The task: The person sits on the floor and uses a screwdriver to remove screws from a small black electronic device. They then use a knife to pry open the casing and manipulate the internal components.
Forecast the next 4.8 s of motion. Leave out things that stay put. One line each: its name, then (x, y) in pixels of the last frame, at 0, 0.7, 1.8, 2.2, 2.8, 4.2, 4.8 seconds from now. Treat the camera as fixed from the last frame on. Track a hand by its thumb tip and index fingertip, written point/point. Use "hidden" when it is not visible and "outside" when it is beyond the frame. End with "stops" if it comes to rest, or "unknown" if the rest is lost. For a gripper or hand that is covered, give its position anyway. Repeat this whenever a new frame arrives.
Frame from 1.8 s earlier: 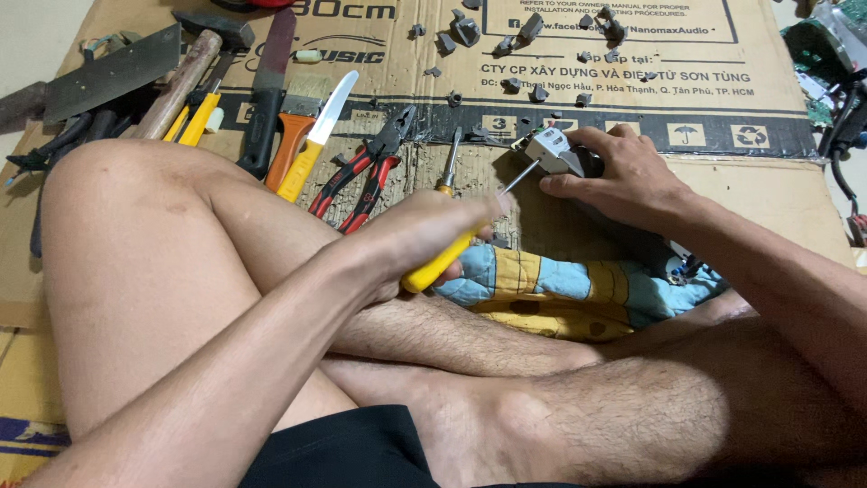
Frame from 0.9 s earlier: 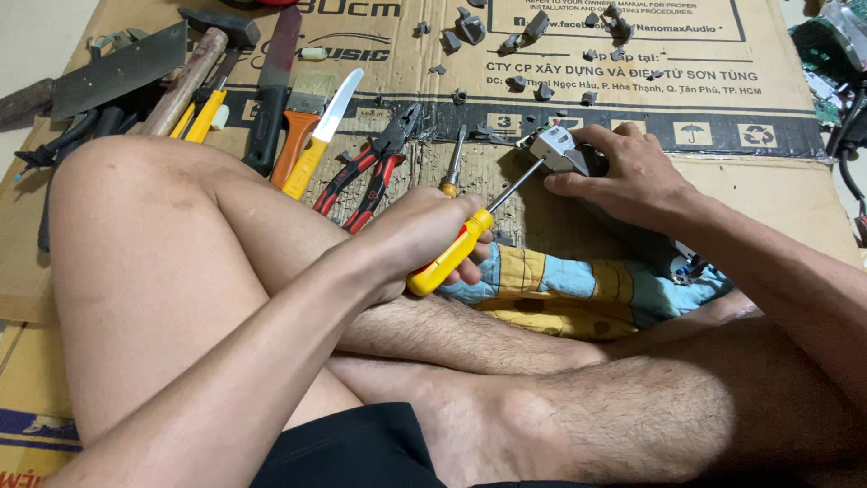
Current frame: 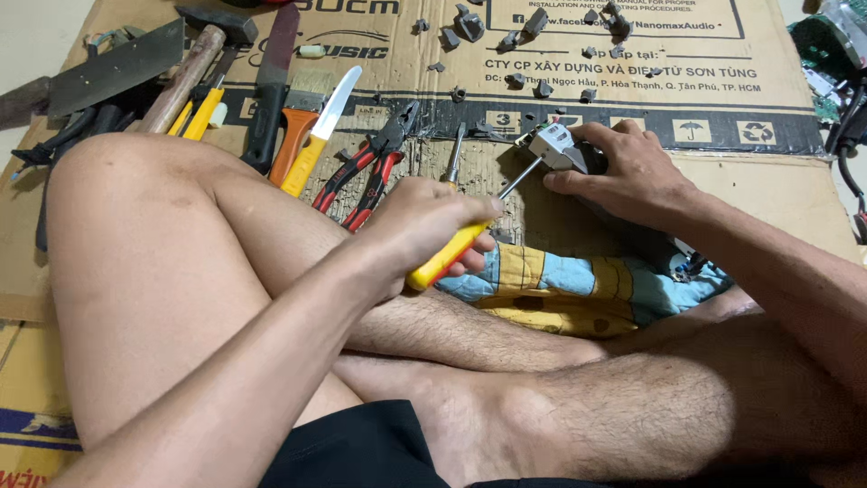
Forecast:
yellow and red screwdriver: (474, 225) (477, 231) (438, 160) (435, 152) stops
black electronic device with metal heatsink and cord: (606, 188) (605, 189) (607, 186) (613, 182) (606, 180) (580, 192) (579, 189)
left hand: (496, 205)/(488, 221) (499, 186)/(491, 214) (516, 201)/(513, 192) (446, 105)/(444, 146) (299, 84)/(300, 92) (446, 211)/(434, 179) (503, 235)/(500, 233)
right hand: (551, 182)/(573, 136) (548, 180)/(573, 134) (553, 182)/(579, 133) (560, 188)/(579, 141) (552, 184)/(576, 137) (538, 224)/(594, 157) (534, 214)/(585, 169)

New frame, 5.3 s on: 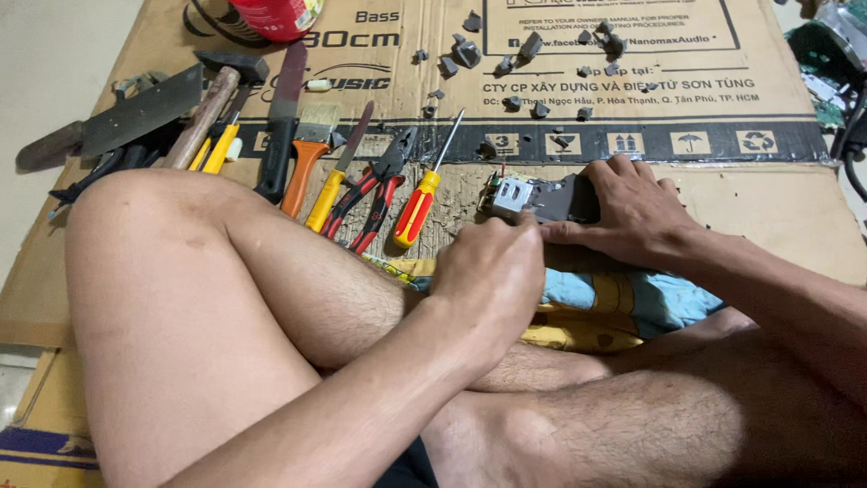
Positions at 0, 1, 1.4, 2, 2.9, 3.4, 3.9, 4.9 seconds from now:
small amber-handled flathead screwdriver: hidden hidden hidden (513, 265) (478, 240) (458, 225) (484, 242) hidden
black electronic device with metal heatsink and cord: (574, 205) (574, 216) (572, 216) (571, 216) (574, 209) (576, 216) (587, 229) (568, 208)
left hand: (516, 254)/(515, 216) (494, 246)/(511, 242) (507, 287)/(514, 271) (517, 280)/(513, 238) (527, 226)/(530, 214) (477, 213)/(486, 205) (483, 243)/(501, 231) (515, 241)/(514, 249)
right hand: (541, 234)/(585, 186) (522, 245)/(559, 191) (522, 244)/(558, 191) (528, 242)/(566, 194) (535, 232)/(560, 186) (509, 214)/(530, 165) (565, 142)/(601, 139) (543, 246)/(565, 188)

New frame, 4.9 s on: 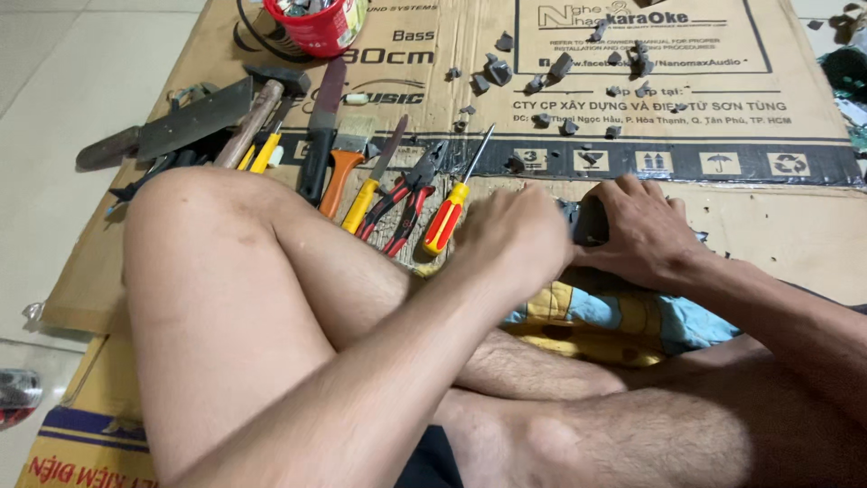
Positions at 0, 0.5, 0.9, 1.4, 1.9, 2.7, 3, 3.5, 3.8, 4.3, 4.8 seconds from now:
small amber-handled flathead screwdriver: hidden hidden (510, 254) (519, 242) (539, 231) (542, 224) (549, 220) (513, 217) (493, 215) (465, 213) (416, 186)
black electronic device with metal heatsink and cord: (596, 224) (607, 234) (597, 224) (616, 185) (603, 215) (603, 206) (605, 210) (606, 219) (588, 242) (604, 196) (584, 223)
left hand: (543, 254)/(541, 262) (529, 231)/(534, 228) (511, 254)/(528, 245) (524, 241)/(531, 224) (534, 232)/(555, 227) (551, 223)/(562, 212) (554, 211)/(565, 202) (519, 215)/(535, 230) (533, 229)/(545, 233) (467, 222)/(476, 191) (413, 187)/(417, 203)
right hand: (568, 260)/(591, 204) (537, 249)/(558, 190) (542, 247)/(585, 187) (597, 169)/(656, 207) (560, 235)/(618, 216) (574, 223)/(626, 217) (571, 222)/(615, 218) (549, 227)/(604, 223) (558, 260)/(585, 229) (562, 208)/(608, 181) (581, 192)/(580, 199)

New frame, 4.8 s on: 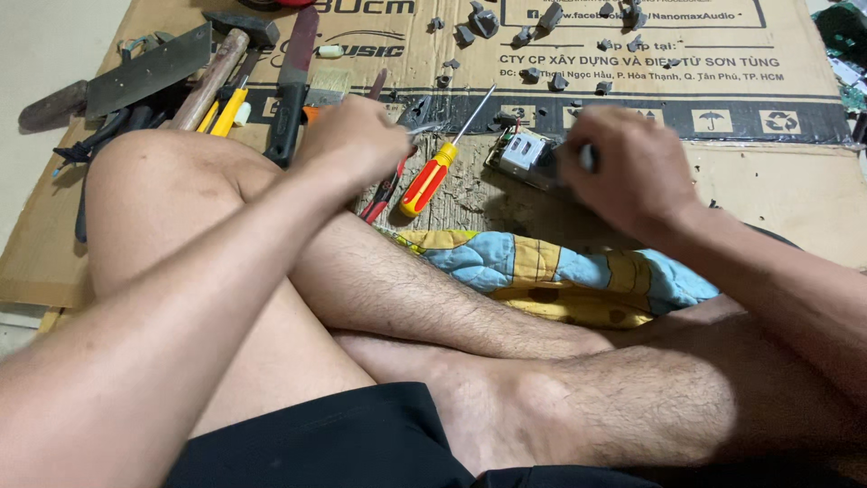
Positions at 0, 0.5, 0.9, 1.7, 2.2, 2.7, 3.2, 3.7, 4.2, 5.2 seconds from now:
small amber-handled flathead screwdriver: (396, 137) (364, 200) stops
black electronic device with metal heatsink and cord: (576, 174) (580, 172) (591, 166) stops
yellow-handled knife: (366, 103) (349, 127) (475, 110) (480, 128) (494, 138) (510, 156) (465, 128) (492, 147) (475, 129) (494, 149)
left hand: (393, 141)/(397, 159) (359, 144)/(348, 132) (474, 114)/(478, 139) (493, 109)/(489, 151) (509, 124)/(502, 163) (529, 134)/(524, 175) (483, 116)/(470, 136) (506, 134)/(507, 170) (484, 128)/(483, 137) (516, 133)/(513, 157)
right hand: (571, 148)/(569, 157) (589, 227)/(622, 164) (595, 196)/(618, 139) (583, 177)/(633, 173) (581, 177)/(638, 171) (580, 178)/(638, 173) (573, 181)/(633, 174) (576, 178)/(631, 171) (577, 179)/(636, 173) (575, 180)/(628, 173)

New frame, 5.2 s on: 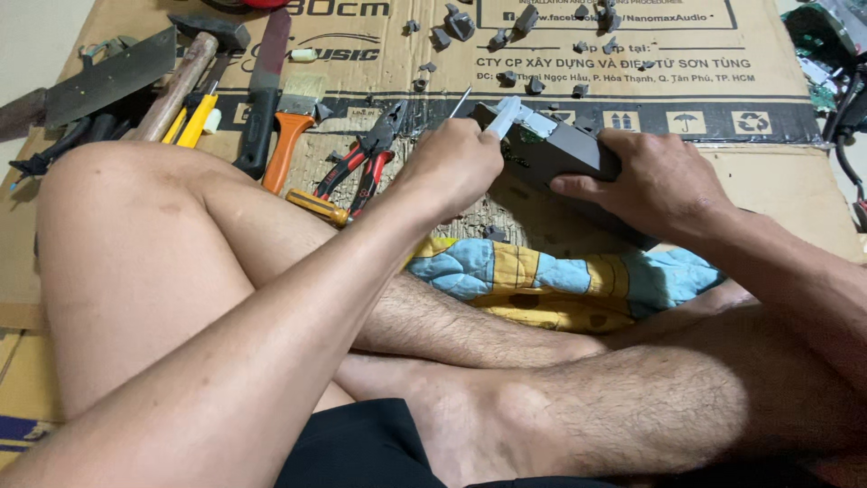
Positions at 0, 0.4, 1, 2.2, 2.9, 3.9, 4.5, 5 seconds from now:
yellow-handled knife: (471, 155) (465, 147) (461, 173) (465, 151) (376, 177) (413, 170) (416, 182) (412, 174)
left hand: (493, 138)/(491, 163) (484, 136)/(481, 159) (494, 136)/(495, 165) (486, 140)/(480, 168) (449, 137)/(412, 166) (466, 144)/(435, 204) (474, 147)/(450, 201) (472, 134)/(443, 195)

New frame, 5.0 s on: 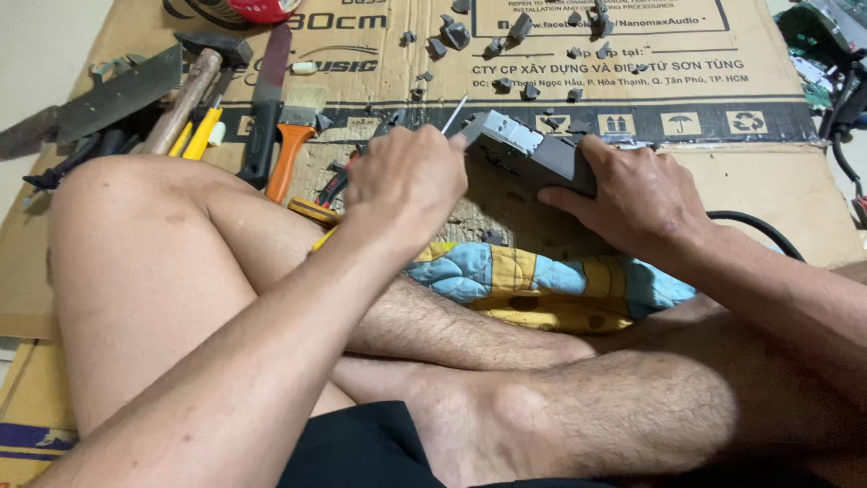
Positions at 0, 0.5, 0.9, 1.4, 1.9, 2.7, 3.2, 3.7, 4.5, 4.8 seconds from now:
yellow-handled knife: (406, 180) (436, 213) (432, 212) (424, 170) (465, 186) (454, 179) (458, 164) (462, 167) (469, 167) (471, 171)
left hand: (464, 140)/(437, 200) (508, 176)/(469, 229) (506, 173)/(471, 231) (475, 133)/(449, 188) (500, 141)/(473, 175) (484, 152)/(460, 205) (490, 141)/(474, 185) (487, 145)/(469, 186) (496, 152)/(475, 193) (488, 165)/(478, 200)
right hand: (542, 193)/(599, 179) (542, 192)/(599, 176) (542, 192)/(598, 175) (540, 194)/(594, 176) (535, 203)/(584, 181) (545, 215)/(591, 152) (534, 199)/(604, 155) stops

